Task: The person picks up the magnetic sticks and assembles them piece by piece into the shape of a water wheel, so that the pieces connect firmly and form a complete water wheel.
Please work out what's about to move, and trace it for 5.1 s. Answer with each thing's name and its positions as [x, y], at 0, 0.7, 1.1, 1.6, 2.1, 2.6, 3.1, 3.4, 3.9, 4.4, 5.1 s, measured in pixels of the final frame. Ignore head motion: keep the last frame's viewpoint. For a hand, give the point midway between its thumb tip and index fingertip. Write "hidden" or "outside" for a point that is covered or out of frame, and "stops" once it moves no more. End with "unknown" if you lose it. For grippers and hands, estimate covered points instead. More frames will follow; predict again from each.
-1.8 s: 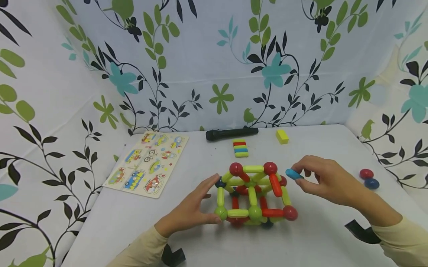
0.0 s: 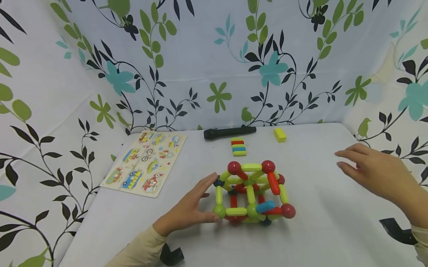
dark blue magnetic ball: [367, 181] [366, 180] [341, 170] [285, 202] [280, 199] stops
lime green magnetic stick: [239, 154] [239, 154] [239, 154] [239, 154] [239, 154] [239, 154] [239, 154] [239, 154] [238, 154] [256, 139] [291, 199]
right hand: [328, 161] [359, 182] [333, 173] [280, 205] [274, 203] [276, 202] [263, 143] [242, 151] [238, 157] [253, 144] [286, 201]

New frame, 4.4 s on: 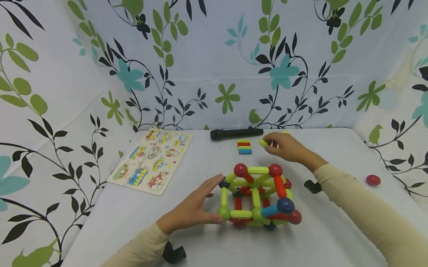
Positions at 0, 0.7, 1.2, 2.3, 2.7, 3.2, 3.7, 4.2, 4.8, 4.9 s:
lime green magnetic stick: [264, 143] [298, 206] [293, 213] stops
right hand: [260, 147] [293, 208] [287, 214] [290, 210] [293, 186] [290, 205] [289, 195] [267, 160] [253, 157] [253, 157]

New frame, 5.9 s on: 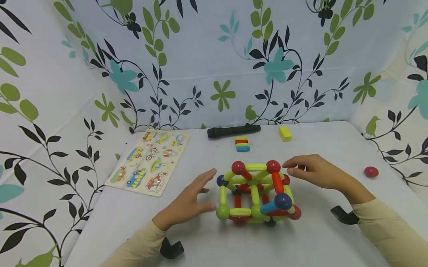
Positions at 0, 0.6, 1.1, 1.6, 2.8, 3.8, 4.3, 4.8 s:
blue magnetic stick: [243, 149] [243, 149] [247, 149] [243, 152] [240, 185] stops
left hand: [216, 185] [233, 150] [240, 150] [237, 154] [236, 183] [238, 147] [238, 145] [230, 145]
right hand: [280, 170] [284, 181] [285, 182] [284, 181] stops

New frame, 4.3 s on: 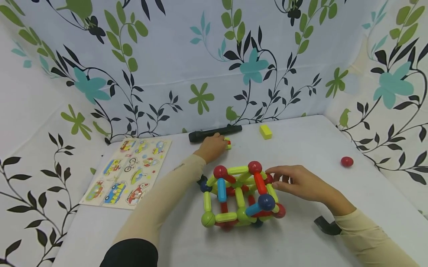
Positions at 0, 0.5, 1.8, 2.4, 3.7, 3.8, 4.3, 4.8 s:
lime green magnetic stick: [228, 147] [217, 145] [231, 210] stops
red magnetic ball: [347, 162] [347, 162] [347, 162] [347, 162] [322, 149] [305, 146] [225, 218] [217, 209]
left hand: [221, 147] [212, 148] [227, 211] [219, 210] [201, 201] stops
right hand: [265, 180] [264, 180] [264, 180] [276, 172] [317, 151] [300, 149] [224, 221] [218, 216]

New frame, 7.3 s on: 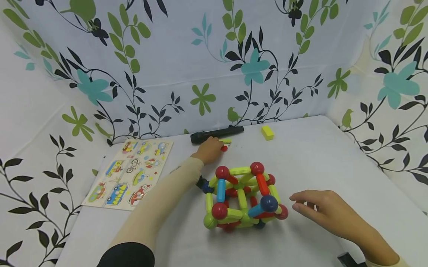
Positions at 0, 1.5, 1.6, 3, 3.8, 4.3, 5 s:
red magnetic stick: [224, 148] [205, 213] [207, 214] [216, 215] stops
lime green magnetic stick: [226, 141] [226, 141] [226, 141] [226, 141] [222, 141] [223, 142] [244, 164]
left hand: [218, 149] [205, 215] [206, 215] [210, 215] [207, 205] stops
right hand: [286, 204] [277, 207] [276, 207] [273, 182] [222, 144] [224, 144] [240, 166]

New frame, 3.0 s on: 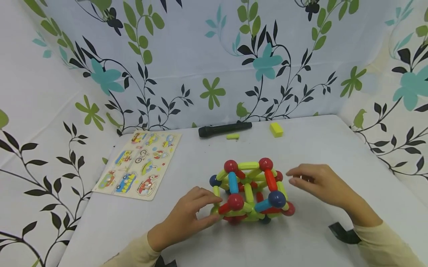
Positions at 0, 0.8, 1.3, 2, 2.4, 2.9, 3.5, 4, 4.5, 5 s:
lime green magnetic stick: [233, 136] [231, 137] [232, 137] [254, 160] [256, 199] [253, 201] [252, 200] [252, 201] [256, 200] [257, 200]
left hand: [218, 208] [215, 199] [215, 199] [215, 197] [215, 197] [215, 198] [216, 198] [216, 198] [215, 197] [212, 197]
right hand: [282, 179] [230, 140] [232, 139] [250, 162] [254, 202] [252, 205] [252, 205] [252, 206] [259, 202] [285, 186]

